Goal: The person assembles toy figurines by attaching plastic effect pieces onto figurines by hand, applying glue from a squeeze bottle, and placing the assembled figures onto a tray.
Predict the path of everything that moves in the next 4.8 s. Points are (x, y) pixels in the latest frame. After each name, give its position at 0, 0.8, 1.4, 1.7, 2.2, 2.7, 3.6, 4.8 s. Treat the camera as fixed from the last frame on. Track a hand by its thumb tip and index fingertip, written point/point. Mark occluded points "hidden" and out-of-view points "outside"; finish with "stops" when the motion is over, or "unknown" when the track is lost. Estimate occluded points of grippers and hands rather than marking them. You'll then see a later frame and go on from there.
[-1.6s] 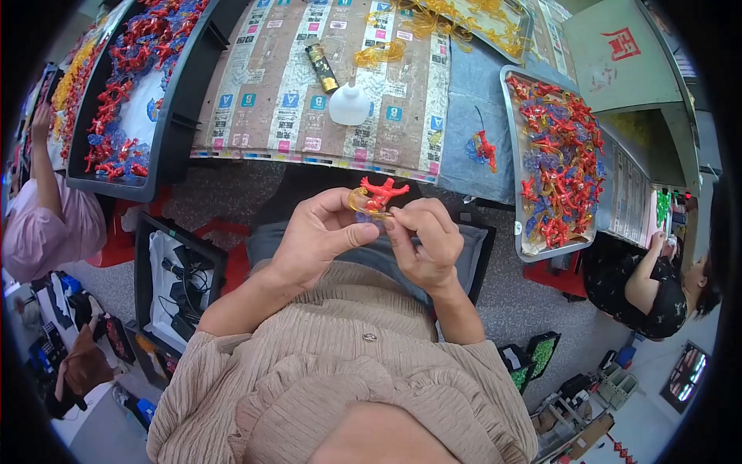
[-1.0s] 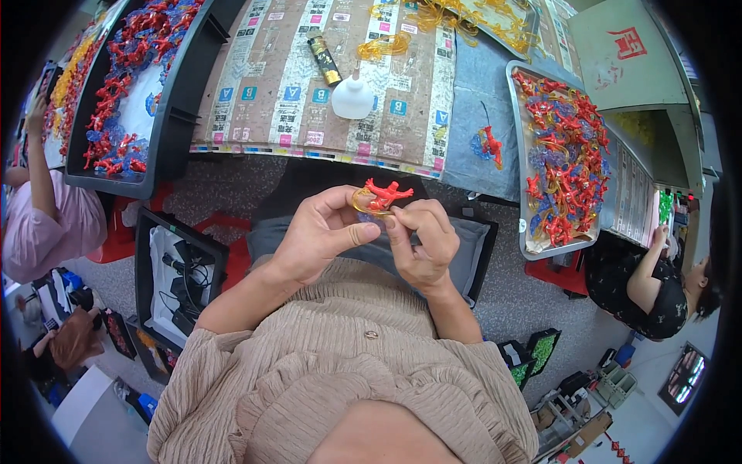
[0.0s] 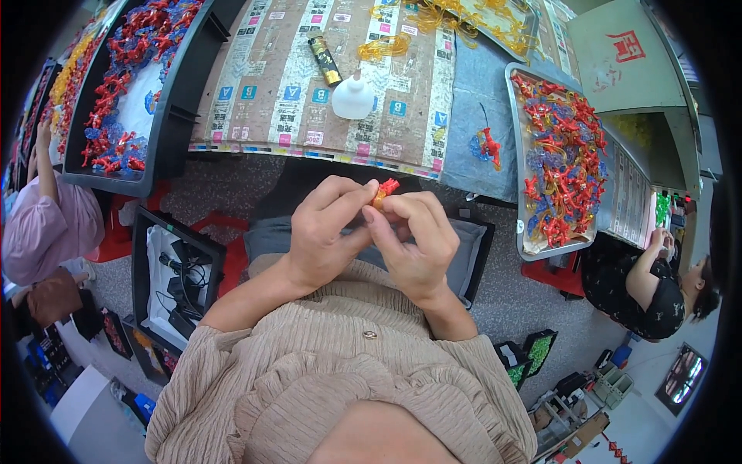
red figurine on blue base: (384, 190) (376, 193) (382, 195) (382, 197) (378, 198) (371, 195) (381, 189) (404, 199)
curved yellow effect piece: (378, 200) (353, 192) (356, 195) (356, 198) (353, 200) (360, 197) hidden hidden
left hand: (376, 215)/(375, 184) (367, 213)/(374, 195) (372, 220)/(382, 196) (372, 223)/(382, 196) (368, 224)/(375, 199) (370, 212)/(365, 192) (365, 210)/(369, 198) (367, 225)/(393, 202)
right hand: (370, 213)/(384, 203) (380, 218)/(388, 207) (379, 217)/(392, 209) (379, 217)/(392, 213) (375, 217)/(388, 215) (373, 216)/(384, 208) (386, 206)/(393, 210) (417, 238)/(363, 181)

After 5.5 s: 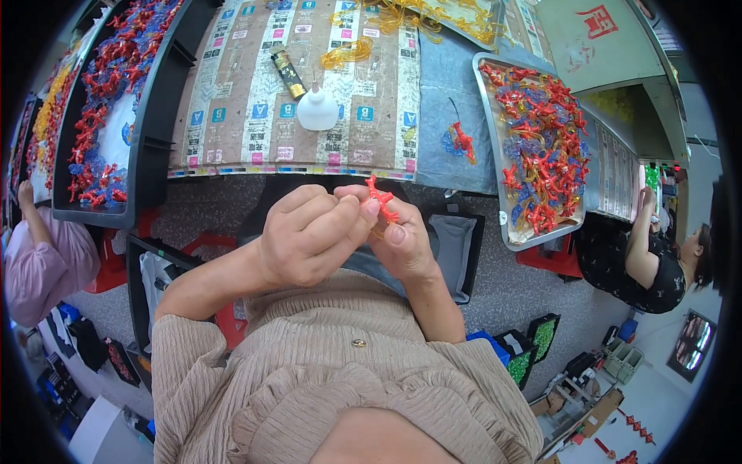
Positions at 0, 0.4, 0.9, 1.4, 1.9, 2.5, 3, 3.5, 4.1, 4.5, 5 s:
red figurine on blue base: (380, 201) (381, 202) (380, 203) (380, 202) (377, 203) (377, 203) (356, 183) (371, 185) stops
curved yellow effect piece: hidden hidden hidden hidden hidden hidden (337, 175) (352, 178) (349, 182) (355, 185) (349, 192)
left hand: (350, 230)/(370, 207) (349, 231)/(371, 206) (348, 232)/(371, 209) (349, 231)/(371, 210) (349, 233)/(369, 210) (350, 231)/(366, 212) (349, 199)/(349, 183) (355, 209)/(366, 186) (360, 214)/(363, 191) (360, 215)/(358, 194) (361, 214)/(367, 183)
right hand: (397, 230)/(342, 189) (399, 232)/(343, 190) (400, 234)/(343, 191) (395, 232)/(343, 192) (395, 234)/(340, 194) (392, 232)/(340, 194) (382, 209)/(370, 194) (382, 212)/(385, 202) (382, 212)/(383, 206) (378, 215)/(376, 210) (377, 220)/(383, 205)

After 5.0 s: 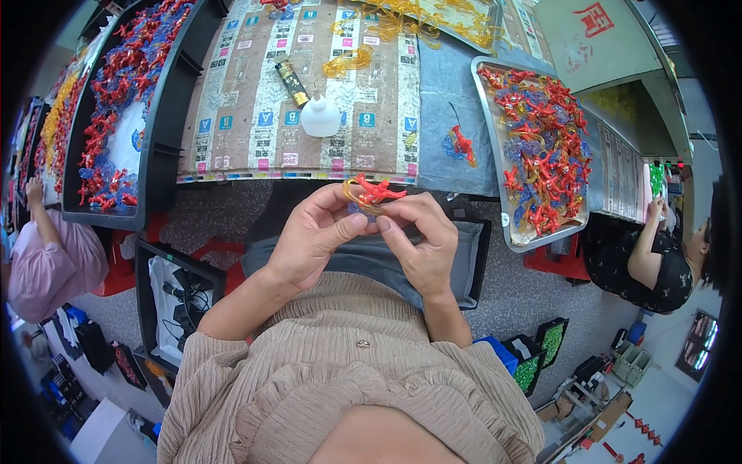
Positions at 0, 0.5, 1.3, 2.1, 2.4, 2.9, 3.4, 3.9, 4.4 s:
red figurine on blue base: (373, 194) (380, 195) (402, 198) (558, 210) (560, 215) hidden hidden hidden hidden
red figurine on blue base: hidden hidden hidden hidden hidden hidden hidden (109, 150) (302, 214)
curved yellow effect piece: (352, 196) (359, 193) (397, 185) hidden hidden hidden hidden hidden hidden
left hand: (364, 217)/(370, 188) (373, 220)/(378, 197) (369, 210)/(373, 207) (220, 210)/(223, 190) (96, 184)/(96, 164) (124, 171)/(125, 140) (115, 164)/(114, 159) (88, 156)/(92, 148) (259, 214)/(268, 210)
right hand: (381, 223)/(386, 208) (391, 219)/(395, 208) (417, 214)/(410, 214) (564, 221)/(563, 222) (558, 233)/(554, 232) (402, 250)/(406, 249) (389, 245)/(392, 245) (367, 252)/(371, 251) (320, 241)/(318, 191)

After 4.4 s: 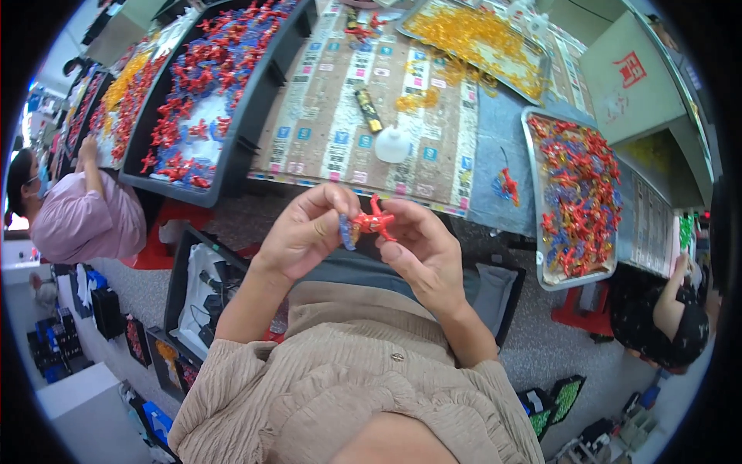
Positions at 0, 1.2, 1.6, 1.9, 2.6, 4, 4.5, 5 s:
red figurine on blue base: (370, 223) (355, 198) (360, 199) (370, 204) (374, 205) (385, 209) (381, 210) (378, 209)
white glue squeeze bottle: (393, 144) (407, 147) (455, 241) (455, 251) (456, 252) (451, 254) (455, 255) (447, 249)
left hand: (335, 214)/(341, 213) (359, 226)/(356, 196) (375, 230)/(361, 193) (384, 237)/(370, 197) (387, 238)/(374, 201) (389, 239)/(382, 214) (388, 238)/(377, 215) (374, 235)/(370, 205)
right hand: (381, 248)/(385, 207) (391, 164)/(408, 132) (430, 252)/(467, 223) (423, 261)/(458, 234) (427, 261)/(460, 235) (422, 263)/(455, 236) (425, 264)/(461, 237) (420, 256)/(454, 232)

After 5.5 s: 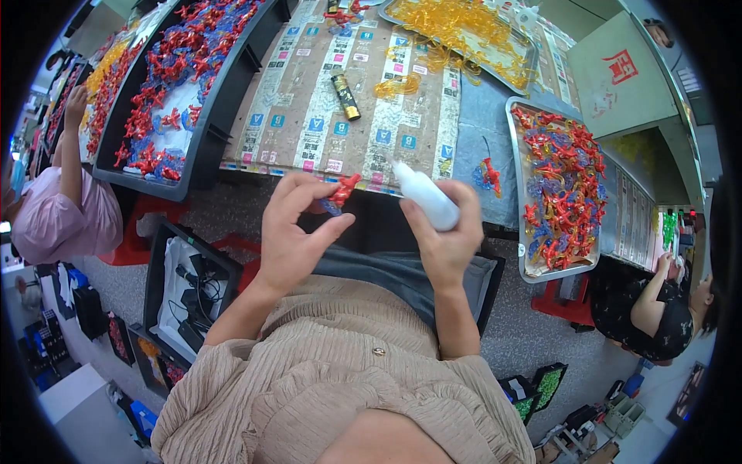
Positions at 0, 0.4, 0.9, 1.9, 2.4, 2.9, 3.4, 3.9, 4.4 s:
red figurine on blue base: (341, 195) (317, 186) (325, 192) (340, 190) (358, 201) (372, 212) (377, 215) stops
white glue squeeze bottle: (428, 198) (357, 135) stops
curved yellow effect piece: hidden hidden hidden (427, 120) (377, 207) (368, 214) (364, 215) (360, 214) (360, 219)
small bunch of yellow plastic pieces: (397, 87) (397, 87) (387, 89) (397, 106) stops
left hand: (342, 220)/(335, 189) (317, 212)/(314, 185) (321, 220)/(321, 192) (331, 216)/(338, 191) (352, 235)/(354, 198) (369, 250)/(368, 210) (376, 251)/(376, 217) stops
right hand: (406, 201)/(437, 185) (359, 149)/(370, 124) (395, 99)/(399, 91) (438, 137)/(436, 122) (392, 227)/(389, 211) (390, 234)/(389, 219) (392, 239)/(390, 223) (389, 236)/(390, 220) (384, 237)/(393, 230)

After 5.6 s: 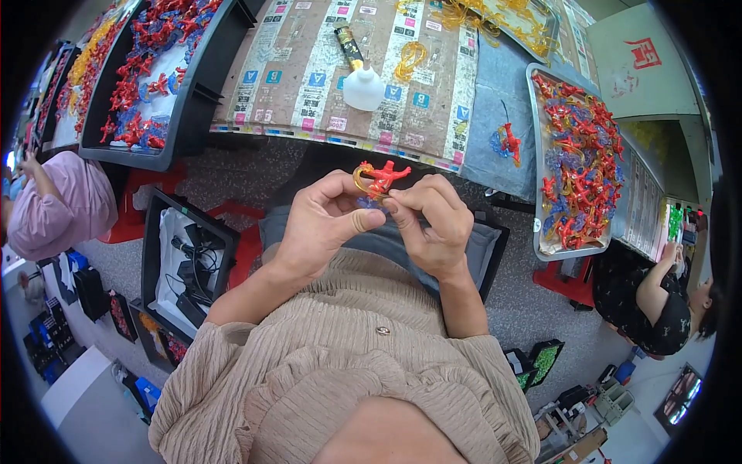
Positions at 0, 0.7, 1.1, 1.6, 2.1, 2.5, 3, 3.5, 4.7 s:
red figurine on blue base: (381, 181) (382, 183) (384, 184) (382, 177) (378, 172) (390, 169) (396, 169) (398, 155) (409, 180)
curved yellow effect piece: (361, 181) (361, 181) (363, 184) (363, 178) (374, 180) (394, 185) hidden hidden hidden
left hand: (383, 219)/(379, 189) (384, 222)/(379, 191) (383, 223)/(381, 193) (379, 199)/(380, 182) (375, 193)/(367, 168) (378, 194)/(377, 166) (382, 196)/(381, 174) (383, 185)/(389, 162) (383, 206)/(396, 178)
right hand: (388, 203)/(398, 197) (389, 203)/(399, 199) (388, 204)/(400, 200) (383, 198)/(395, 195) (380, 200)/(391, 188) (386, 191)/(398, 193) (390, 187)/(404, 194) (398, 184)/(404, 178) (411, 217)/(378, 161)

